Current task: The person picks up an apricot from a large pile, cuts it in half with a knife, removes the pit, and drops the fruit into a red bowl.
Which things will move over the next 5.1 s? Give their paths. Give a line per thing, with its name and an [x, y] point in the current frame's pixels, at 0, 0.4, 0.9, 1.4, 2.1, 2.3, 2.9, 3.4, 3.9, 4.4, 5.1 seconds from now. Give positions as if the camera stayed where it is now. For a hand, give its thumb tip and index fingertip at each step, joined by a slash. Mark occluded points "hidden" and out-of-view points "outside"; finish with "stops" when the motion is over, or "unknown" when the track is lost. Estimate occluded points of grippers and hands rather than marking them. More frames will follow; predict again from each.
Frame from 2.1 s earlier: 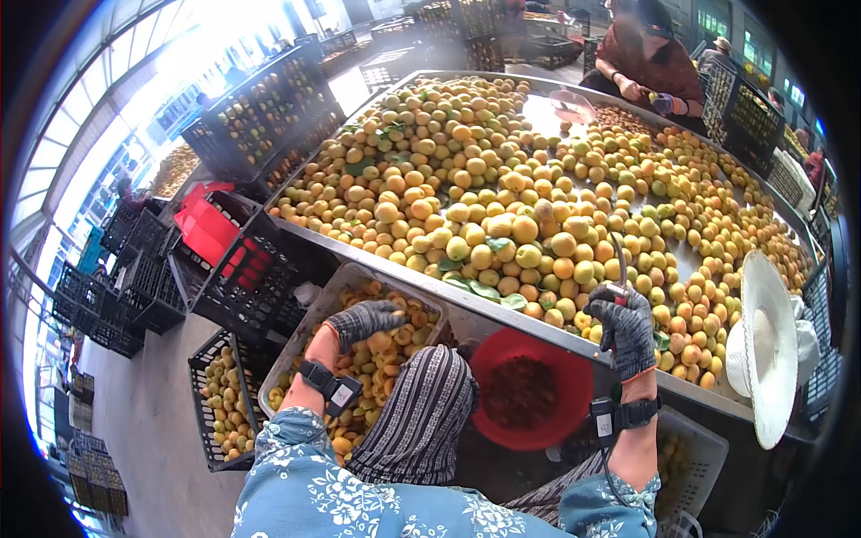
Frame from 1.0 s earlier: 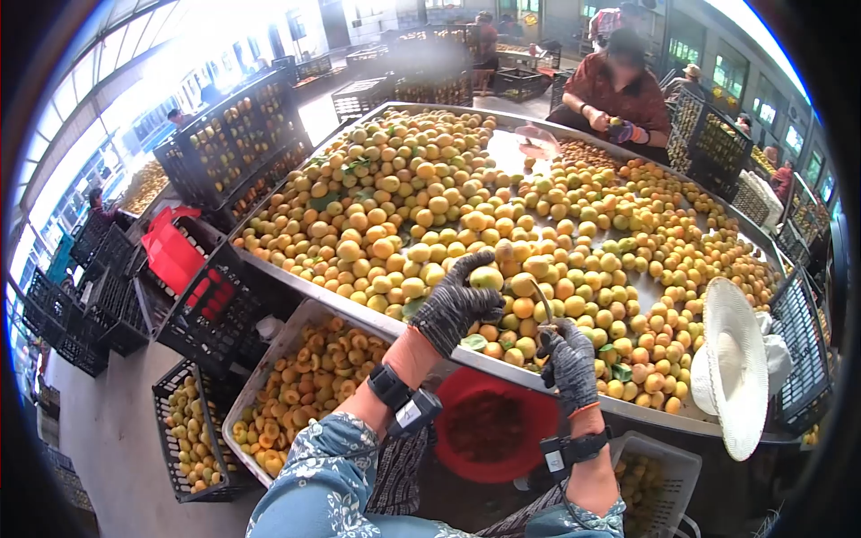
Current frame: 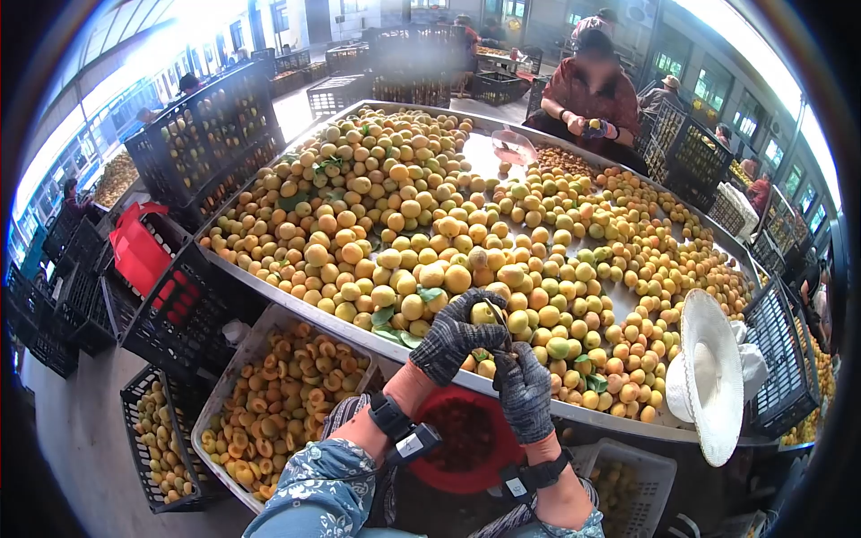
curved knife with red handle: [506, 342] [505, 339] [512, 337] [512, 337] [514, 336] [514, 337] [509, 338] [507, 339] [497, 342] [509, 354] [571, 347]
yellow-green apricot: [486, 315] [491, 322] [497, 323] [502, 327] [508, 331] [508, 332] [506, 333] [506, 333] [497, 337] [483, 327] [530, 361]
left hand: [503, 333]/[502, 302] [510, 334]/[510, 315] [505, 320]/[508, 312] [512, 325]/[514, 311] [506, 321]/[515, 316] [514, 328]/[519, 315] [514, 325]/[518, 314] [503, 313]/[512, 320] [500, 316]/[509, 323] [473, 298]/[482, 303] [530, 352]/[545, 351]
right hand: [502, 357]/[500, 356] [500, 353]/[497, 349] [506, 355]/[503, 353] [501, 370]/[500, 350] [505, 352]/[501, 341] [507, 355]/[506, 347] [500, 356]/[496, 353] [503, 359]/[506, 355] [491, 357]/[495, 351] [502, 365]/[500, 361] [531, 376]/[533, 348]

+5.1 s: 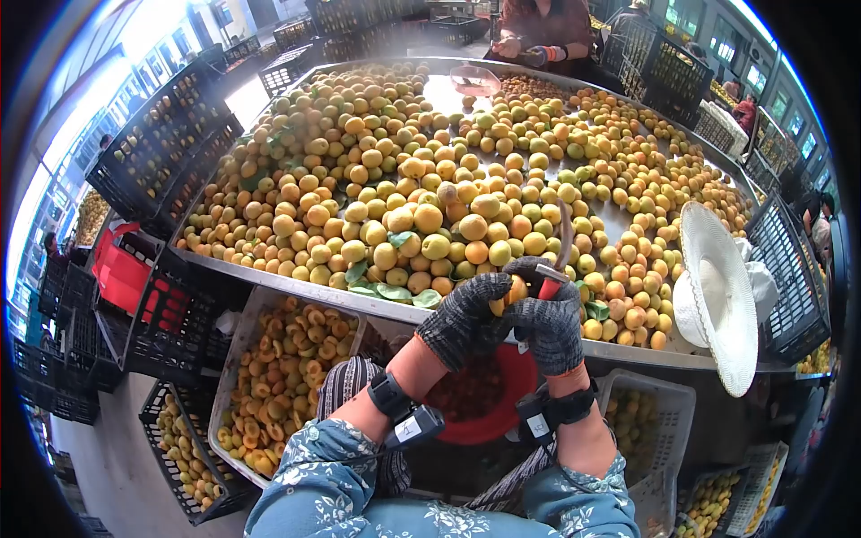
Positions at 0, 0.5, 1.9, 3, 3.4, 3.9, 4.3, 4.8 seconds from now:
curved knife with red handle: [554, 272] [577, 268] [621, 263] [595, 281] [595, 270] [602, 262] [615, 261] [608, 261]
yellow-green apricot: [509, 293] [474, 291] [516, 315] [523, 331] [520, 332] [515, 330] [520, 338] [522, 340]
left hand: [506, 283]/[525, 279] [470, 261]/[495, 274] [523, 307]/[528, 301] [549, 353]/[536, 319] [541, 350]/[531, 320] [531, 360]/[522, 319] [527, 361]/[528, 321] [525, 366]/[531, 329]
right hand: [512, 310]/[510, 277] [535, 300]/[538, 280] [606, 253]/[592, 248] [545, 273]/[556, 265] [558, 262]/[557, 256] [574, 255]/[566, 260] [599, 252]/[582, 251] [587, 253]/[571, 255]

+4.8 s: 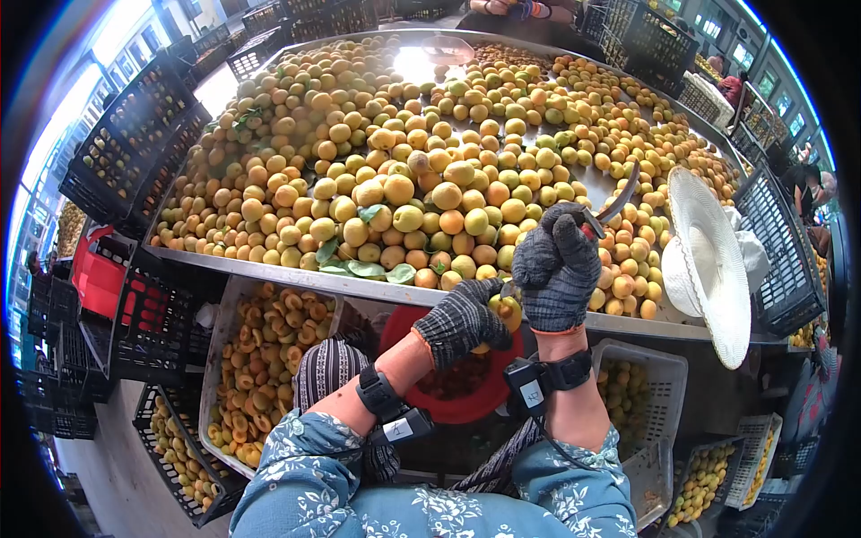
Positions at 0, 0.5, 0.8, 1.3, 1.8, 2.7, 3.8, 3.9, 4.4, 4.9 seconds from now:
curved knife with red handle: [593, 225] [581, 218] [590, 219] [582, 225] [596, 231] [600, 238] [545, 249] [542, 255] [591, 245] [585, 263]
yellow-green apricot: [503, 313] [503, 326] [485, 303] [479, 294] [502, 317] [501, 316] [492, 329] [491, 329] [500, 314] [497, 322]
left hand: [508, 341]/[513, 301] [504, 351]/[511, 310] [492, 335]/[498, 294] [492, 328]/[497, 277] [511, 348]/[516, 304] [509, 346]/[516, 303] [488, 357]/[500, 328] [489, 355]/[502, 329] [514, 339]/[514, 314] [505, 357]/[513, 320]
right hand: [569, 216]/[551, 219] [569, 216]/[550, 221] [585, 217]/[560, 217] [545, 218]/[537, 220] [562, 223]/[552, 218] [562, 239]/[557, 226] [495, 274]/[498, 241] [485, 282]/[491, 249] [550, 246]/[545, 232] [522, 261]/[521, 269]

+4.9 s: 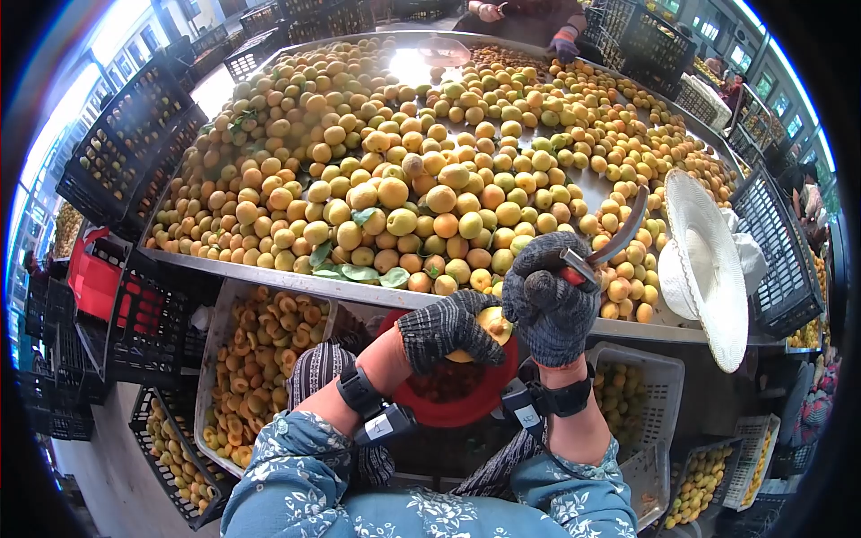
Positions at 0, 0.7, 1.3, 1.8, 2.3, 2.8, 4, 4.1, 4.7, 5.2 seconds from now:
curved knife with red handle: [580, 268] [562, 228] [540, 237] [555, 234] [564, 238] [574, 226] [587, 223] [588, 224] [560, 237] [576, 230]
yellow-green apricot: [491, 327] [484, 326] [468, 327] [480, 319] [483, 311] stops
left hand: [499, 362]/[507, 325] [485, 359]/[495, 318] [467, 349]/[477, 332] [487, 353]/[490, 308] [493, 344]/[494, 303] [502, 334]/[510, 299] [502, 334]/[501, 284] [505, 337]/[506, 284] [516, 331]/[505, 285] [504, 327]/[492, 287]
right hand: [515, 266]/[515, 274] [537, 232]/[524, 236] [503, 245]/[505, 244] [533, 223]/[528, 241] [551, 222]/[542, 237] [571, 213]/[551, 220] [558, 215]/[552, 216] [556, 215]/[550, 217] [513, 235]/[521, 229] [529, 225]/[529, 226]

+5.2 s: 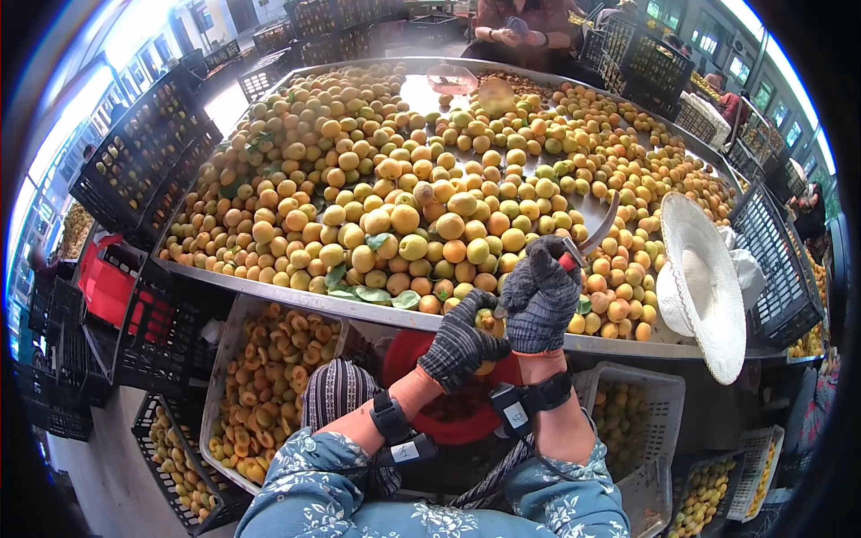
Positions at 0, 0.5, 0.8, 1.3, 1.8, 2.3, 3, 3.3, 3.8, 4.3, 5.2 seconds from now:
curved knife with red handle: [573, 256] [542, 265] [534, 265] [562, 259] [577, 256] [594, 259] [580, 268] [582, 269] [580, 272] [581, 265] [573, 264]
left hand: [508, 345]/[498, 309] [506, 329]/[491, 302] [503, 337]/[488, 308] [508, 343]/[495, 314] [504, 334]/[496, 301] [509, 354]/[511, 321] [507, 357]/[511, 324] [508, 355]/[506, 318] [514, 360]/[512, 330] [498, 356]/[505, 334] [499, 356]/[503, 326]
right hand: [531, 252]/[531, 253] [500, 262]/[507, 258] [493, 259]/[500, 261] [553, 255]/[530, 255] [558, 246]/[545, 257] [561, 248]/[554, 247] [540, 268]/[542, 259] [543, 267]/[543, 263] [539, 269]/[541, 259] [545, 269]/[541, 259] [547, 255]/[543, 264]

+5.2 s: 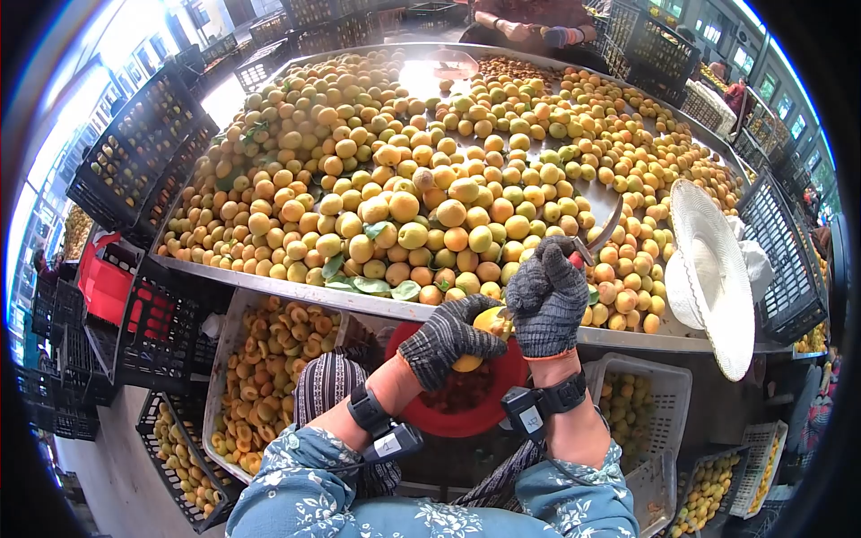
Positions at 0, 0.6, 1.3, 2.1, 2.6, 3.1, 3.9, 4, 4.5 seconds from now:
curved knife with red handle: [581, 254] [578, 254] [578, 244] [549, 226] [556, 223] [478, 255] [511, 255] [502, 258] [502, 254]
yellow-green apricot: [490, 325] [482, 316] [478, 318] [472, 325] [454, 311] [448, 311] [430, 287] [409, 286] [246, 400]
left hand: [502, 351]/[507, 319] [493, 326]/[496, 319] [484, 278]/[491, 285] [476, 296]/[482, 303] [459, 283]/[460, 265] [446, 274]/[450, 254] [432, 257]/[437, 246] [398, 246]/[416, 248] [246, 367]/[246, 363]
right hand: [554, 244]/[549, 254] [549, 244]/[543, 247] [555, 231]/[547, 239] [535, 241]/[519, 232] [532, 222]/[520, 232] [452, 275]/[449, 266] [484, 289]/[474, 272] [483, 293]/[473, 287] [482, 269]/[471, 266]

